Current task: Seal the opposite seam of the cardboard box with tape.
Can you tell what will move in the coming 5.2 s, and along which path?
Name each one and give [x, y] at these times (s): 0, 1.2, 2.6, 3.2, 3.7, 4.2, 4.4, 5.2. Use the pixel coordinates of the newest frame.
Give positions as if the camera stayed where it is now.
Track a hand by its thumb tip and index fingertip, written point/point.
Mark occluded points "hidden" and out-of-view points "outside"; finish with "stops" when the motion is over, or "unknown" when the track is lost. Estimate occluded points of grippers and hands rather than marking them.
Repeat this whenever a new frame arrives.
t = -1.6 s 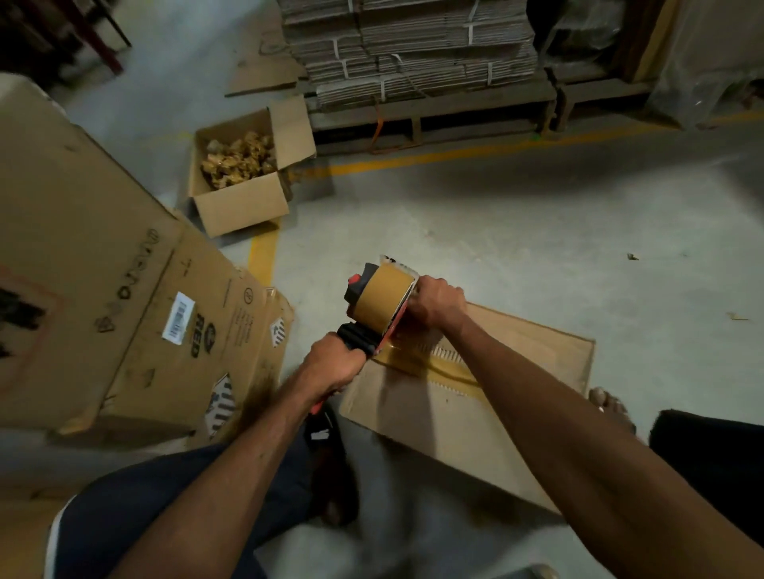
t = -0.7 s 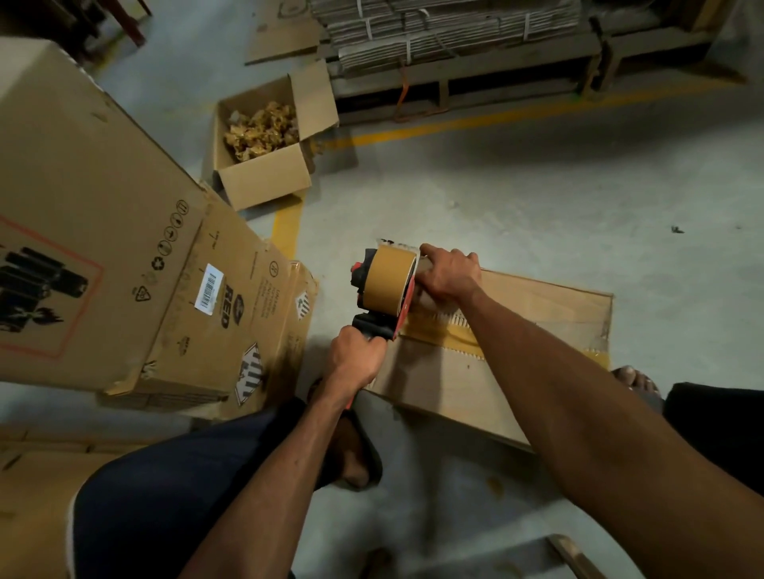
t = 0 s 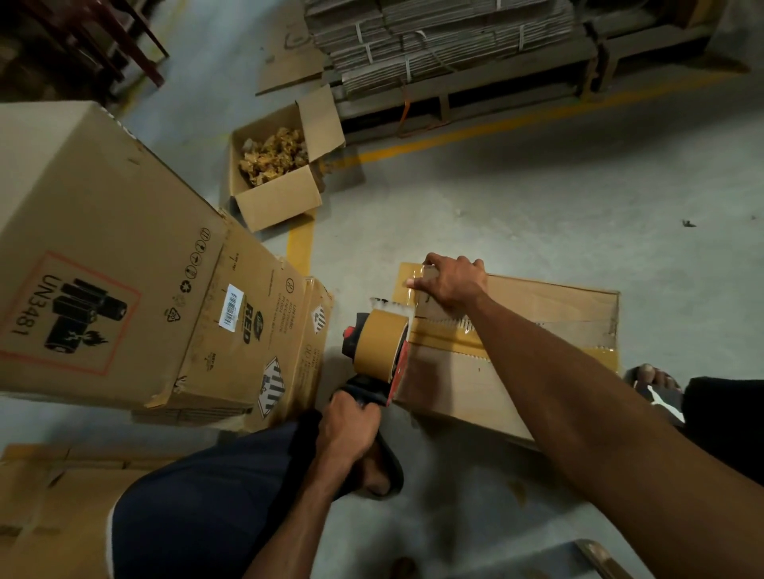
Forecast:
red and black tape dispenser: [377, 356] [384, 344] [371, 393] [381, 390] [392, 405] [390, 428] [362, 435] [368, 369]
small taped cardboard box: [507, 352] [504, 369] [500, 374] [492, 390] [492, 390] [492, 390] [494, 394] [483, 363]
left hand: [370, 408]/[366, 419] [371, 411]/[364, 412] [354, 470]/[347, 476] [365, 463]/[349, 470] [362, 480]/[347, 471] [363, 500]/[356, 497] [346, 509]/[344, 524] [379, 396]/[382, 404]
right hand: [405, 279]/[428, 265] [395, 415]/[411, 340] [396, 416]/[410, 340] [351, 473]/[387, 375] [374, 484]/[409, 409] [389, 505]/[406, 414] [410, 461]/[409, 413] [431, 428]/[425, 387]

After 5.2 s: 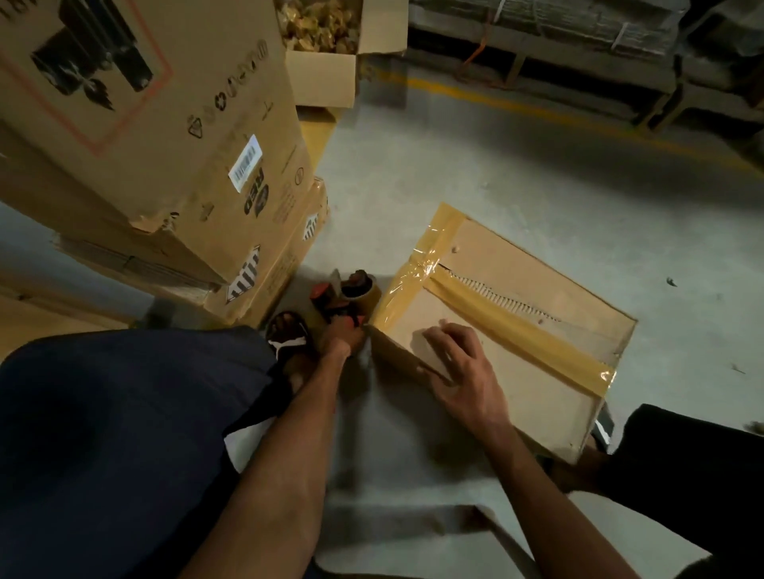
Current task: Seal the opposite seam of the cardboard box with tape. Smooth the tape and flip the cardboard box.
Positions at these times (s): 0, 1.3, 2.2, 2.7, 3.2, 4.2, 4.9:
red and black tape dispenser: [346, 298] [356, 311] stops
small taped cardboard box: [507, 328] [503, 400] [494, 391] [501, 395] [497, 395] [495, 390] [500, 388]
left hand: [361, 327]/[360, 336] [425, 334]/[417, 309] [447, 277]/[449, 268] [464, 266]/[446, 282] [465, 266]/[450, 271] [461, 272]/[448, 274] [477, 281]/[457, 271]
right hand: [420, 372]/[430, 332] [545, 377]/[579, 378] [506, 300]/[499, 274] [475, 262]/[474, 279] [538, 266]/[530, 280] [542, 278]/[536, 299] [525, 279]/[532, 281]

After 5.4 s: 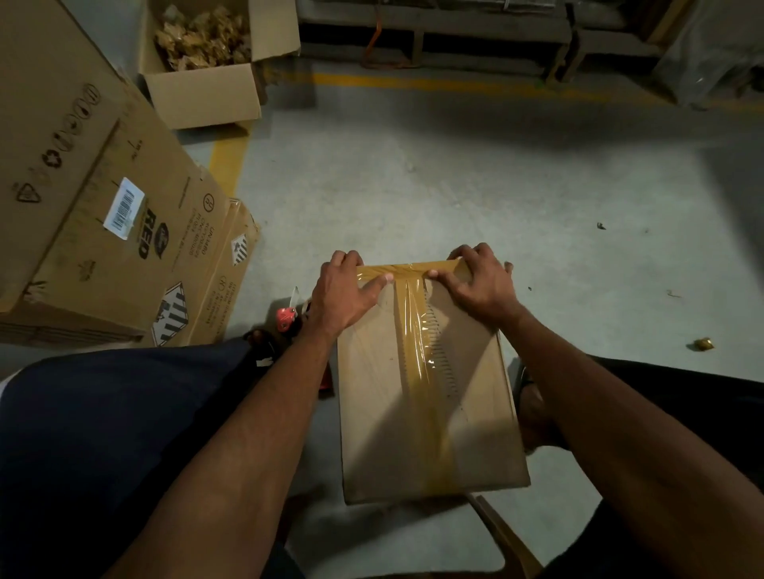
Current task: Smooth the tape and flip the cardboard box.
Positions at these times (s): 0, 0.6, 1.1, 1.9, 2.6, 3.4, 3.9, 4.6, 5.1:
small taped cardboard box: [427, 380] [424, 376] [429, 348] [438, 305] [453, 320] [438, 309] [435, 323] [440, 345] [437, 353]
left hand: [390, 274]/[363, 264] [380, 414]/[369, 356] [376, 379]/[360, 327] [429, 385]/[342, 326] [378, 360]/[332, 306] [411, 363]/[338, 315] [421, 396]/[354, 319] [385, 379]/[378, 317] [441, 274]/[432, 234]
right hand: [433, 266]/[450, 257] [470, 397]/[476, 342] [485, 398]/[494, 354] [452, 383]/[454, 354] [492, 368]/[490, 341] [473, 388]/[491, 371] [464, 409]/[475, 386] [484, 368]/[531, 335] [494, 351]/[516, 345]

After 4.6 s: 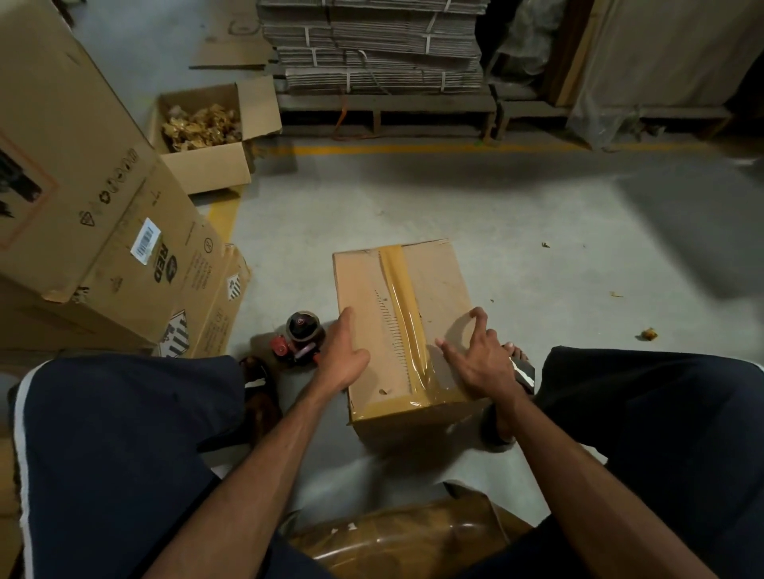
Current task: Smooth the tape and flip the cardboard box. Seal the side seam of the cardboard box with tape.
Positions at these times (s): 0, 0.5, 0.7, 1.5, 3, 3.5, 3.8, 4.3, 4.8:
red and black tape dispenser: [298, 340] [298, 340] [298, 340] [298, 340] [298, 340] [292, 321] [287, 306] [275, 271] [313, 211]
left hand: [360, 356]/[351, 308] [399, 272]/[389, 244] [418, 255]/[404, 248] [420, 247]/[403, 252] [334, 377]/[329, 381] unknown
right hand: [438, 337]/[474, 311] [446, 326]/[468, 326] [448, 325]/[469, 325] [447, 325]/[470, 323] [329, 398]/[329, 346] unknown

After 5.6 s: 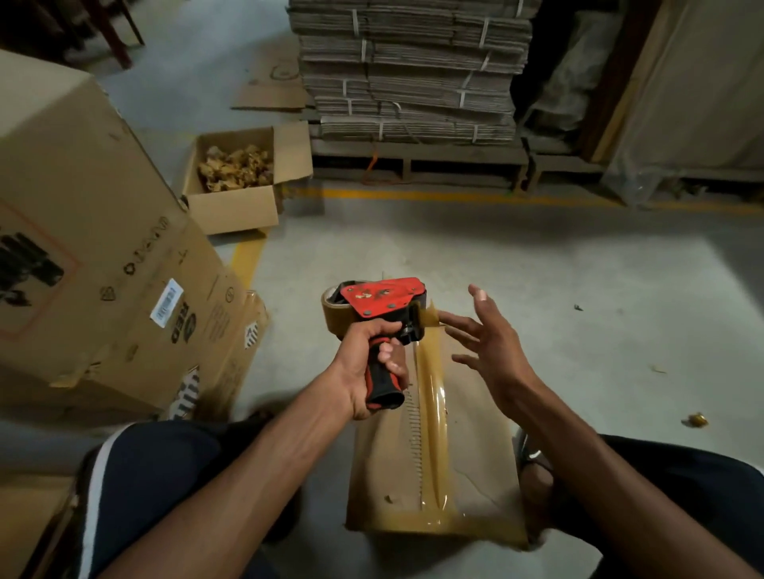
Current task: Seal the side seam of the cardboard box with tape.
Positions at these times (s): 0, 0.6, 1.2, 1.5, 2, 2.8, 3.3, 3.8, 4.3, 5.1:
red and black tape dispenser: [377, 313] [375, 306] [425, 303] [444, 311] [476, 296] [469, 296] [470, 302] [467, 303] [468, 304] [412, 299]
left hand: [405, 329]/[391, 341] [398, 336]/[382, 350] [420, 347]/[406, 359] [414, 351]/[392, 360] [420, 313]/[415, 315] [421, 304]/[412, 305] [425, 309]/[414, 307] [422, 312]/[413, 303] [422, 311]/[413, 302] [365, 304]/[359, 294]
right hand: [480, 290]/[473, 285] [467, 315]/[444, 347] [453, 346]/[440, 358] [482, 336]/[467, 341] [519, 321]/[507, 323] [506, 324]/[501, 328] [504, 328]/[502, 332] [501, 332]/[502, 335] [491, 324]/[492, 332] [490, 321]/[493, 333]

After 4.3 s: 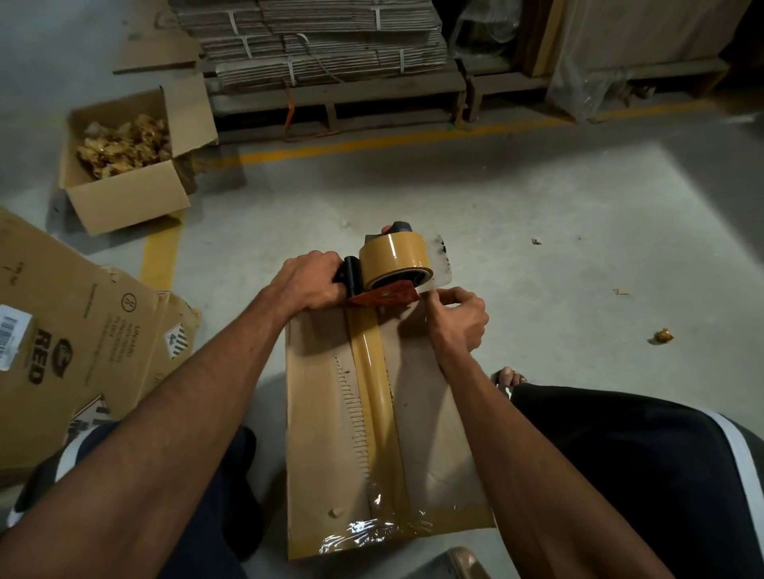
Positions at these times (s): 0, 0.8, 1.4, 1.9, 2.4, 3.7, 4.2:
red and black tape dispenser: [388, 270] [323, 275] [289, 283] [284, 281] [251, 290] [251, 290] [247, 313]
small taped cardboard box: [382, 420] [383, 418] [383, 414] [377, 418] [377, 416] [356, 416] [356, 416]
left hand: [348, 284]/[336, 275] [276, 288]/[268, 278] [239, 302]/[230, 292] [236, 311]/[228, 308] [207, 315]/[195, 299] [201, 305]/[197, 295] [198, 313]/[202, 303]
right hand: [432, 284]/[436, 293] [431, 281]/[437, 294] [423, 279]/[436, 293] [403, 280]/[430, 300] [404, 281]/[430, 297] [279, 283]/[346, 261] [206, 312]/[301, 300]

